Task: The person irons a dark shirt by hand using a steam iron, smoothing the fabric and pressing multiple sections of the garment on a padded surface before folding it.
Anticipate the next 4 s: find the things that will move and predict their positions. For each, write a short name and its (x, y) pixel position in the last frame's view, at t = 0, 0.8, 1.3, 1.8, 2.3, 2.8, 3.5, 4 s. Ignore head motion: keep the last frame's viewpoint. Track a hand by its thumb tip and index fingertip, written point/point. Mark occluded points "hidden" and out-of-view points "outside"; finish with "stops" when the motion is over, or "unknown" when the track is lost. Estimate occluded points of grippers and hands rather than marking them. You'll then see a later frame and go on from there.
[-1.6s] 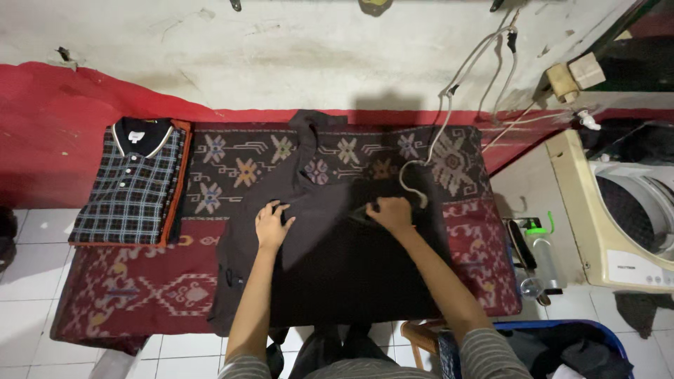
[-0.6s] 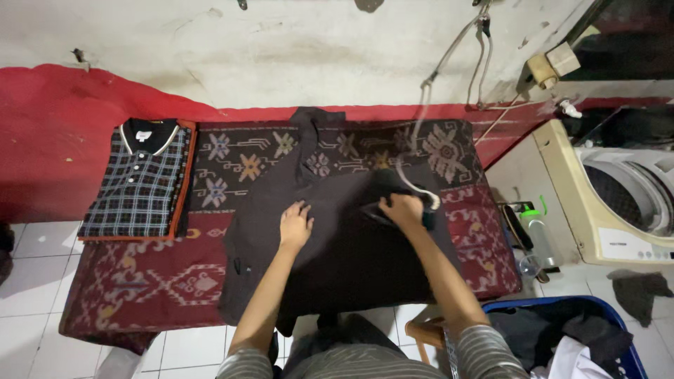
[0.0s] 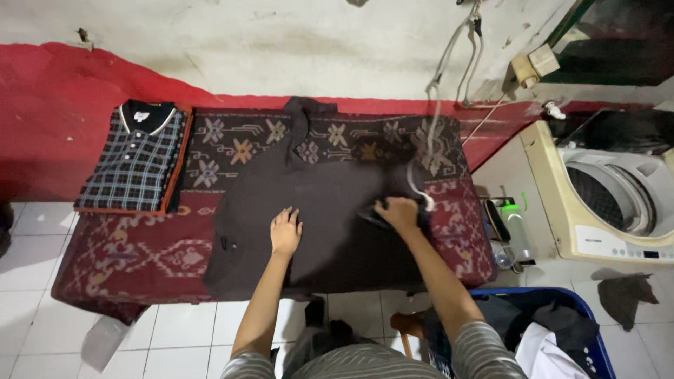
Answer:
black corded iron: (390, 217) (398, 226) (329, 243) (328, 212) (317, 210) (349, 207) (334, 199) (284, 199)
left hand: (302, 222)/(296, 208) (292, 230)/(287, 216) (253, 224)/(253, 214) (238, 223)/(238, 209) (235, 221)/(229, 207) (232, 221)/(225, 208) stops
right hand: (375, 204)/(389, 206) (383, 214)/(397, 216) (317, 237)/(334, 237) (312, 203)/(327, 206) (301, 201)/(316, 205) (334, 197)/(347, 199) (322, 185)/(332, 191) (271, 188)/(283, 192)

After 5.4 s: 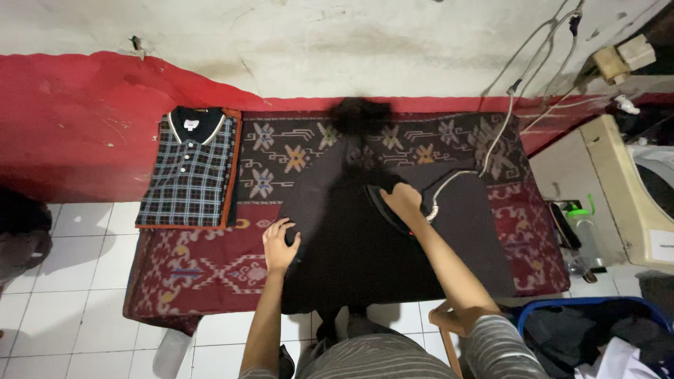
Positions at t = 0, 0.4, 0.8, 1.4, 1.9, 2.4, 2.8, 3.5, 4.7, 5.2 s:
black corded iron: (392, 206) (339, 219) (350, 198) (318, 198) (309, 199) (297, 199) (307, 219) (299, 216) (345, 237) (359, 267)
left hand: (297, 234)/(292, 224) (281, 226)/(272, 219) (279, 225)/(272, 224) (276, 226)/(272, 229) (276, 226)/(272, 230) (275, 227)/(271, 231) (274, 228)/(271, 230) (271, 245)/(269, 245) (270, 242)/(269, 246) (277, 242)/(269, 246)
right hand: (380, 191)/(396, 196) (324, 210)/(341, 211) (334, 194)/(351, 189) (304, 198)/(321, 192) (296, 200)/(310, 194) (285, 197)/(299, 193) (295, 214)/(311, 212) (283, 212)/(299, 203) (334, 229)/(351, 223) (350, 271)/(364, 257)

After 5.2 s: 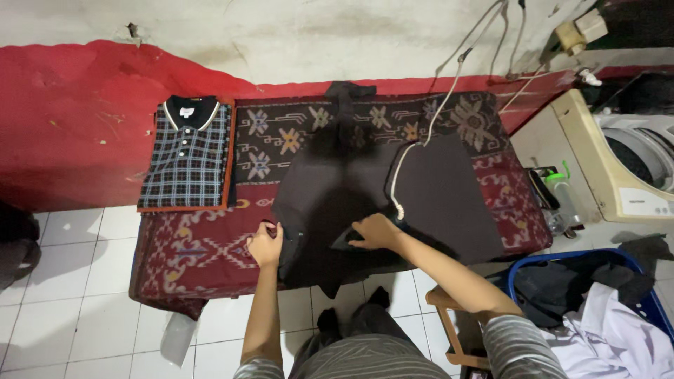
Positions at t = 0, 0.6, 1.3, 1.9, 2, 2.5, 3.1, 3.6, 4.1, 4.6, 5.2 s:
black corded iron: (360, 236) (414, 230) (520, 207) (501, 156) (496, 129) (464, 109) (469, 106) stops
dark long-sleeved shirt: (377, 208) (377, 208) (377, 208) (377, 208) (377, 208) (377, 208) (377, 208) (377, 208) (377, 208) (390, 209) (394, 209)
left hand: (279, 223)/(271, 228) (295, 223)/(291, 220) (395, 219)/(394, 213) (396, 184)/(395, 177) (393, 177)/(392, 170) (386, 167)/(384, 156) (374, 163)/(370, 154) (364, 188)/(362, 180) (343, 243)/(335, 236) (323, 260)/(291, 264) (323, 273)/(316, 268)
right hand: (351, 244)/(363, 230) (397, 232)/(409, 220) (498, 183)/(514, 187) (489, 151)/(496, 159) (486, 130)/(487, 134) (459, 123)/(460, 112) (454, 151)/(460, 140) (467, 179)/(471, 167) (492, 223)/(506, 211) (506, 239)/(522, 232) (503, 263)/(494, 260)

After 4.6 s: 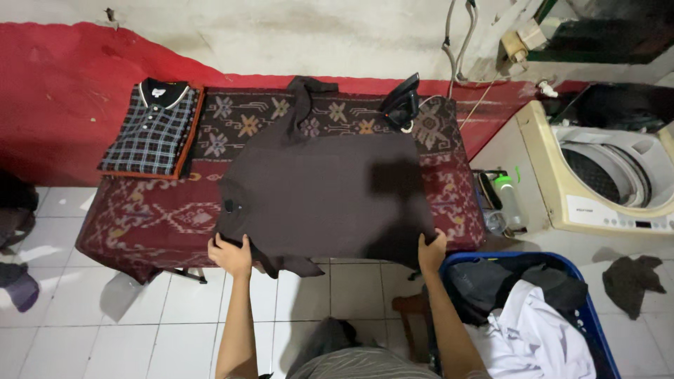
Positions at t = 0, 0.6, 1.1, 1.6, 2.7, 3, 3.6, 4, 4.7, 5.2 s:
dark long-sleeved shirt: (324, 196) (326, 196) (318, 188) (319, 173) (324, 151) (324, 156) (323, 155) (325, 157) (325, 153) (323, 140)
left hand: (246, 232)/(212, 232) (237, 241)/(237, 238) (260, 236)/(257, 233) (265, 203)/(258, 204) (242, 108)/(244, 110) (240, 156)/(225, 155) (248, 161)/(244, 161) (256, 191)/(240, 183) (254, 198)/(246, 184) (240, 153)/(232, 150)
right hand: (422, 228)/(437, 222) (412, 250)/(410, 248) (425, 213)/(414, 208) (421, 186)/(413, 185) (403, 123)/(398, 120) (401, 153)/(412, 149) (396, 150)/(403, 151) (395, 185)/(409, 166) (398, 172)/(401, 168) (411, 152)/(412, 149)

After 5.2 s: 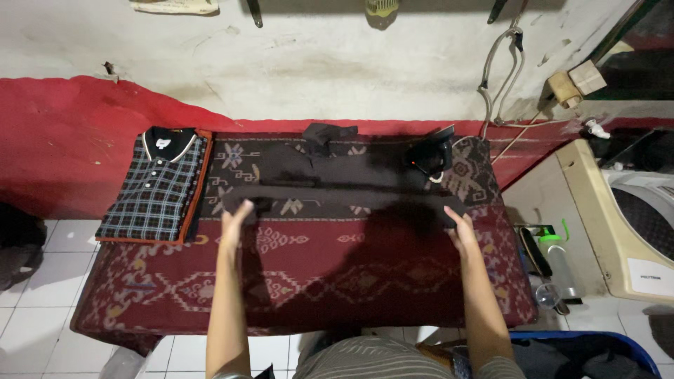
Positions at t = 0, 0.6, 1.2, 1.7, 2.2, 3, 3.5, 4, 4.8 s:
left hand: (250, 205)/(241, 199) (281, 193)/(283, 197) (294, 206)/(293, 202) (279, 207)/(263, 193) (255, 167)/(251, 157) (270, 147)/(260, 143) (259, 149)/(262, 146) (312, 216)/(319, 208) (302, 211)/(294, 211)
right hand: (443, 206)/(444, 201) (351, 226)/(350, 223) (299, 208)/(296, 199) (309, 203)/(309, 197) (336, 215)/(342, 202) (365, 217)/(365, 207) (356, 232)/(369, 221) (346, 207)/(334, 204) (380, 229)/(378, 207)

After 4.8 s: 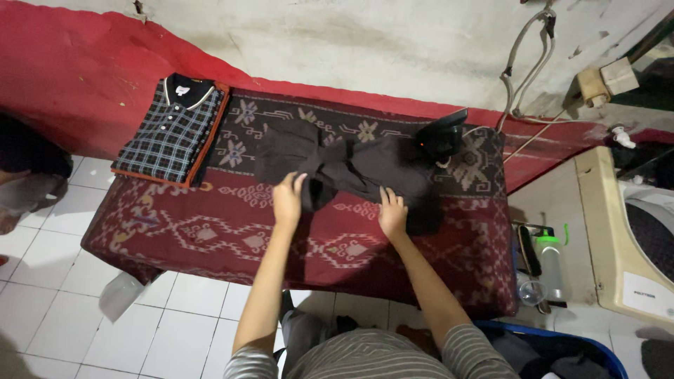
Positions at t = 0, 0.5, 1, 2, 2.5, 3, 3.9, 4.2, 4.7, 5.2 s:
dark long-sleeved shirt: (348, 168) (348, 173) (351, 178) (350, 203) (344, 215) (351, 214) (356, 218) (357, 220) (354, 202) (356, 205)
left hand: (303, 176)/(296, 175) (307, 216)/(296, 223) (301, 223)/(292, 224) (296, 271)/(283, 275) (270, 258)/(256, 255) (279, 259)/(265, 252) (277, 170)/(274, 181) (289, 172)/(283, 172) (294, 165)/(280, 157) (277, 169)/(253, 162)
right hand: (379, 208)/(380, 186) (404, 196)/(425, 187) (423, 214)/(443, 213) (435, 243)/(437, 236) (402, 264)/(414, 252) (338, 267)/(339, 266) (427, 191)/(440, 196) (411, 189)/(428, 190) (417, 168)/(426, 164) (445, 168)/(452, 169)

